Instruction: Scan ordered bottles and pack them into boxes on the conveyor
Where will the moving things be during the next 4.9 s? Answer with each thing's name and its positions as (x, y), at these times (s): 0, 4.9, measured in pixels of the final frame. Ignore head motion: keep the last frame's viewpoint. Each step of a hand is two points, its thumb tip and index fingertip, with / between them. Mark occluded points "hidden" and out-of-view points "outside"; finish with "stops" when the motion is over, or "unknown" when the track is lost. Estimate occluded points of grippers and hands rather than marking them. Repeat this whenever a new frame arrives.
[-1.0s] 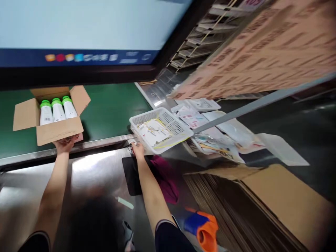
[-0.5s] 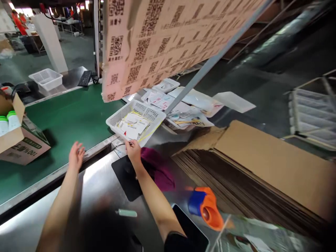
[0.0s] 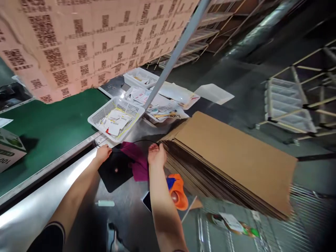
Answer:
right hand: (163, 139)/(160, 145) outside

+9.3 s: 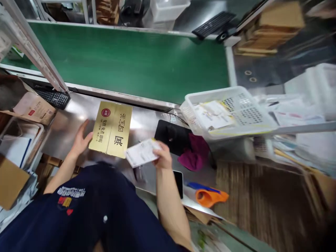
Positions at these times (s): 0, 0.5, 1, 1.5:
white shipping label: hidden (137, 148) (136, 141) (129, 137)
left hand: (91, 132)/(90, 122) (111, 139)/(116, 133) (113, 138)/(126, 135) (88, 134)/(84, 124)

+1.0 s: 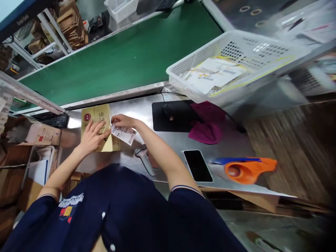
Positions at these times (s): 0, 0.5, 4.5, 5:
white shipping label: (123, 134) (116, 131) stops
magenta cloth: (207, 123) (207, 123) (101, 109) (160, 132)
left hand: (101, 138)/(111, 132) (79, 141)/(75, 134) (89, 168)/(90, 161) (82, 141)/(84, 134)
right hand: (114, 126)/(112, 124) (156, 161)/(158, 155) (101, 103)/(106, 101) (150, 139)/(150, 136)

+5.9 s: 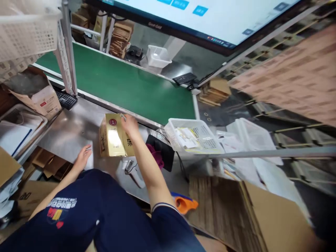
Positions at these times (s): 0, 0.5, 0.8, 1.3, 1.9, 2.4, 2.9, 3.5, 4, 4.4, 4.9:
yellow tea carton: (116, 135) (114, 136) (115, 135) (115, 134) (121, 133) (121, 133) (108, 132) (109, 132) (109, 132) (104, 128) (104, 129)
white shipping label: hidden hidden hidden hidden hidden hidden (119, 143) (123, 150) (121, 149) (118, 146) (118, 146)
small pale green utility knife: (123, 117) (119, 118) (118, 119) (121, 142) (125, 159) (146, 165) (134, 111) (130, 111) (148, 119) (147, 163) (146, 167)
left hand: (91, 150)/(91, 146) (80, 151)/(81, 148) (83, 153)/(83, 149) (86, 156)/(86, 151) (114, 153)/(116, 144) (115, 156)/(113, 141) (87, 135)/(81, 128) (84, 137)/(81, 129) (83, 138)/(87, 136) (82, 115)/(75, 107) (101, 127)/(99, 124)
right hand: (123, 118)/(121, 118) (121, 119)/(121, 119) (121, 121)/(121, 123) (125, 144)/(124, 144) (127, 165)/(122, 157) (145, 168)/(141, 160) (128, 112)/(129, 115) (126, 112)/(125, 116) (145, 121)/(143, 123) (144, 160)/(144, 162) (130, 173)/(132, 166)

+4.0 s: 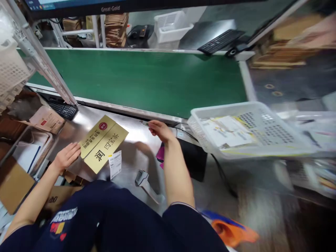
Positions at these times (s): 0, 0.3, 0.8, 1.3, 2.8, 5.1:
yellow tea carton: (103, 144) (97, 143) (96, 148) (98, 166) (98, 159) (98, 159)
small pale green utility knife: (146, 124) (160, 175) (159, 179) (159, 179) hidden hidden
gray barcode scanner: (147, 185) (147, 185) (141, 177) (143, 194) (162, 195) (143, 185)
dark bottle with white cap: hidden hidden hidden (91, 159) (98, 148) (96, 144)
left hand: (76, 155)/(80, 153) (72, 132)/(66, 124) (92, 141)/(92, 137) (90, 152)/(82, 159) (98, 151)/(97, 144) (95, 145)/(95, 137)
right hand: (145, 125)/(146, 126) (157, 170)/(159, 171) (141, 185)/(144, 176) (137, 199)/(140, 193) (151, 201)/(157, 193) unknown

